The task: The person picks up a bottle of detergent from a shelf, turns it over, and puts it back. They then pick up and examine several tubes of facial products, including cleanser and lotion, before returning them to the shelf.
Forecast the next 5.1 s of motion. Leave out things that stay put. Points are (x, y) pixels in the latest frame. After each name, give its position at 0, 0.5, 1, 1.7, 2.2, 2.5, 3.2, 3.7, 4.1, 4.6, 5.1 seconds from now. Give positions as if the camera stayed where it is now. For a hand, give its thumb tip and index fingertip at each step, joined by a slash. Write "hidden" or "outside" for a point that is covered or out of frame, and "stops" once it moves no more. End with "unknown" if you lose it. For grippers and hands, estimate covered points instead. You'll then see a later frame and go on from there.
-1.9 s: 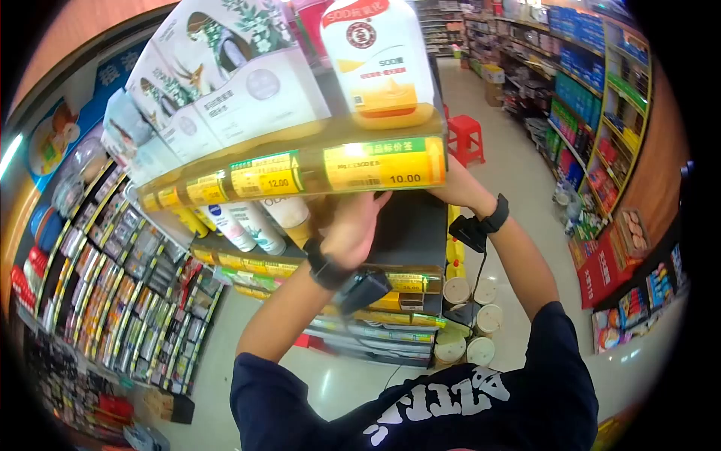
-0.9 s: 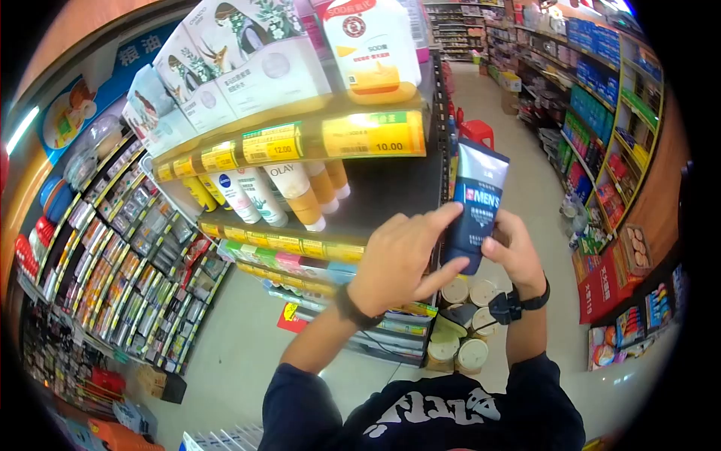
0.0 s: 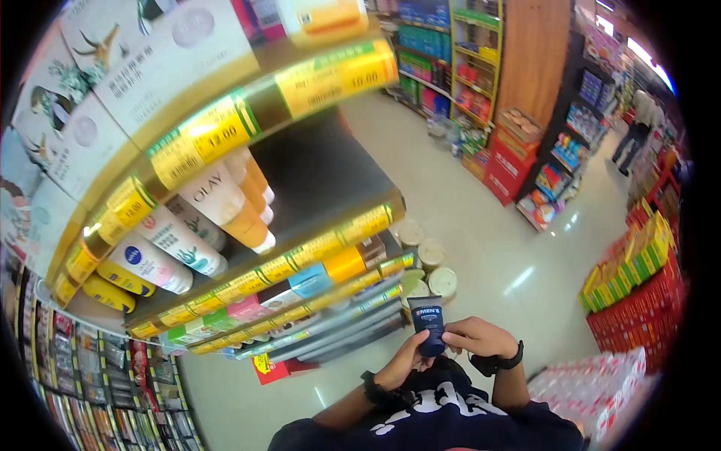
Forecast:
dark blue Men's cleanser tube: (428, 326) (413, 362) (484, 376) (566, 433) outside outside hidden outside outside stops
left hand: (424, 331)/(440, 343) (409, 371)/(421, 383) (479, 392)/(477, 400) (562, 435)/(552, 434) outside outside unknown
right hand: (445, 337)/(447, 346) (426, 374)/(426, 387) (494, 394)/(482, 403) outside outside outside unknown

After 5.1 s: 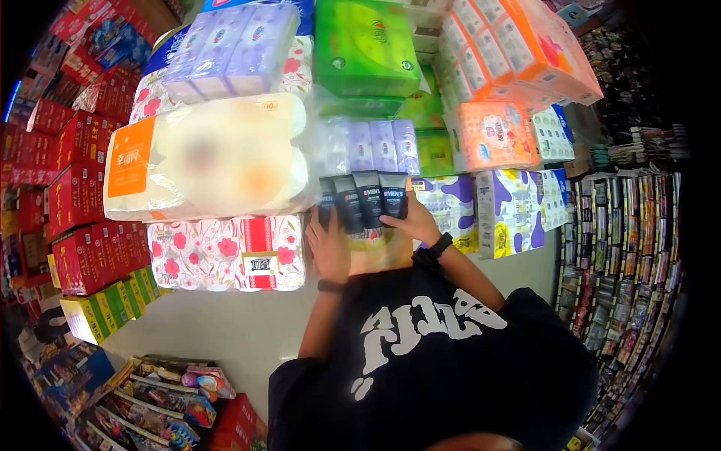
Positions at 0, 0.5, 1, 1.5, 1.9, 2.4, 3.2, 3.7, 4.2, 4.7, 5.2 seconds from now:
left hand: (341, 231)/(334, 209) (339, 229)/(324, 209) (364, 257)/(345, 245) (445, 305)/(434, 300) (451, 320)/(435, 316) (475, 345)/(468, 345) (523, 421)/(521, 422) outside outside outside outside
right hand: (384, 219)/(404, 189) (393, 219)/(407, 192) (415, 231)/(414, 209) (432, 284)/(425, 278) (435, 308)/(437, 303) (448, 321)/(447, 315) (494, 426)/(491, 423) outside outside outside outside

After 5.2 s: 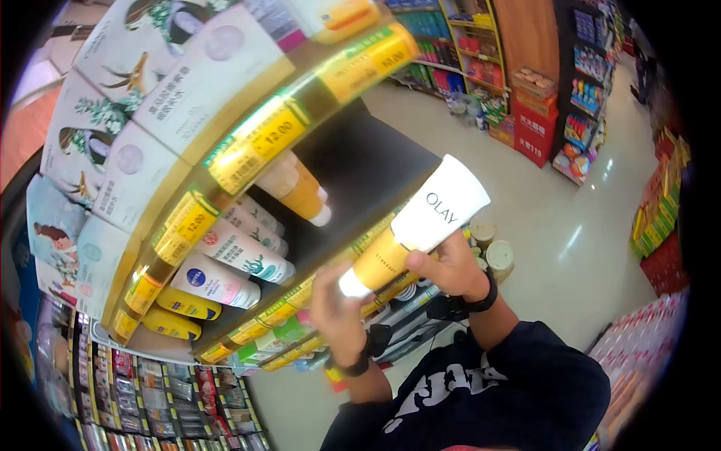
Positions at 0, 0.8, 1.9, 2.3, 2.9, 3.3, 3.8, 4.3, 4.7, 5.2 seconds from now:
white and gold Olay tube: (415, 229) (479, 368) (554, 419) (596, 418) hidden hidden hidden hidden hidden hidden
left hand: (353, 296)/(342, 263) (467, 436)/(474, 389) outside/(533, 438) (576, 431)/(585, 437) unknown
right hand: (399, 261)/(397, 227) (482, 392)/(472, 373) (554, 432)/(551, 425) (597, 432)/(591, 427) unknown

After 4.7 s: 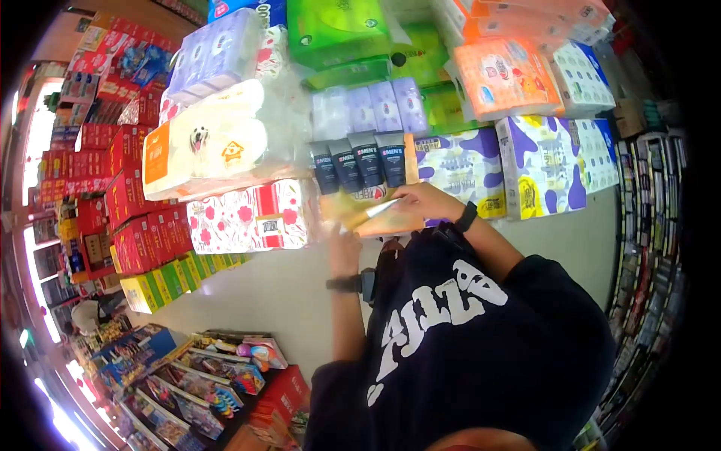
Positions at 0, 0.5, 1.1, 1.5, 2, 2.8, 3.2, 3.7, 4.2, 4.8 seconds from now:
white and gold Olay tube: (370, 213) (360, 204) (355, 197) stops
left hand: (335, 225)/(345, 222) (335, 217)/(328, 205) (332, 213)/(329, 204) (333, 215)/(318, 200) (348, 248)/(348, 246) (425, 294)/(425, 291) (454, 319)/(454, 315) (518, 308)/(516, 306) (527, 351)/(526, 348) outside
right hand: (396, 209)/(396, 200) (391, 209)/(387, 203) (376, 214)/(376, 209) (376, 217)/(377, 208) (376, 217)/(376, 213) (383, 227)/(380, 222) (385, 226)/(383, 221) (442, 354)/(440, 352) outside outside

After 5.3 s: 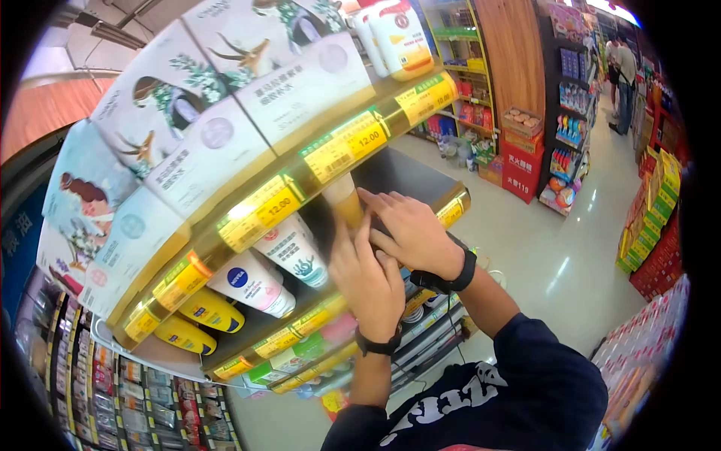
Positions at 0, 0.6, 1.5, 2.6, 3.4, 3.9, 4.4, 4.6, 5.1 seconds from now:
white and gold Olay tube: (344, 201) (384, 193) (461, 312) (551, 412) (629, 395) hidden hidden hidden hidden
left hand: (382, 250)/(367, 216) (386, 251)/(383, 226) (429, 349)/(408, 317) (535, 441)/(539, 446) (619, 415)/(614, 408) unknown
right hand: (373, 229)/(368, 190) (376, 222)/(386, 200) (446, 359)/(452, 319) (548, 421)/(537, 421) unknown

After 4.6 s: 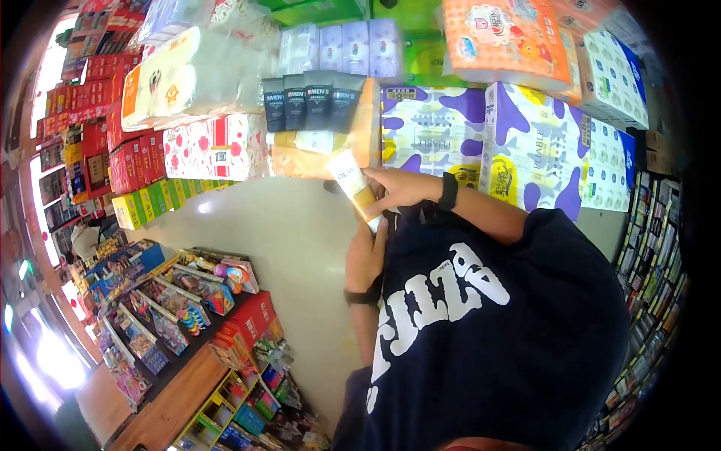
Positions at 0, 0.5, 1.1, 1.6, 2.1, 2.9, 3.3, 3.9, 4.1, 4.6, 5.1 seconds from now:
white and gold Olay tube: (356, 191) (330, 161) (310, 147) (307, 142) (313, 139) (313, 139) (313, 139) hidden hidden hidden hidden
left hand: (385, 223)/(376, 223) (371, 198)/(360, 183) (339, 168)/(323, 154) (324, 154)/(311, 151) (351, 200)/(348, 196) (394, 260)/(396, 259) (412, 303)/(414, 298) (419, 394)/(416, 387) (425, 444)/(421, 441) outside outside
right hand: (368, 215)/(350, 182) (354, 176)/(338, 149) (337, 158)/(329, 154) (337, 157)/(326, 150) (343, 175)/(340, 173) (351, 256)/(343, 249) (379, 331)/(369, 324) (400, 403)/(396, 398) (409, 438)/(406, 436) outside outside

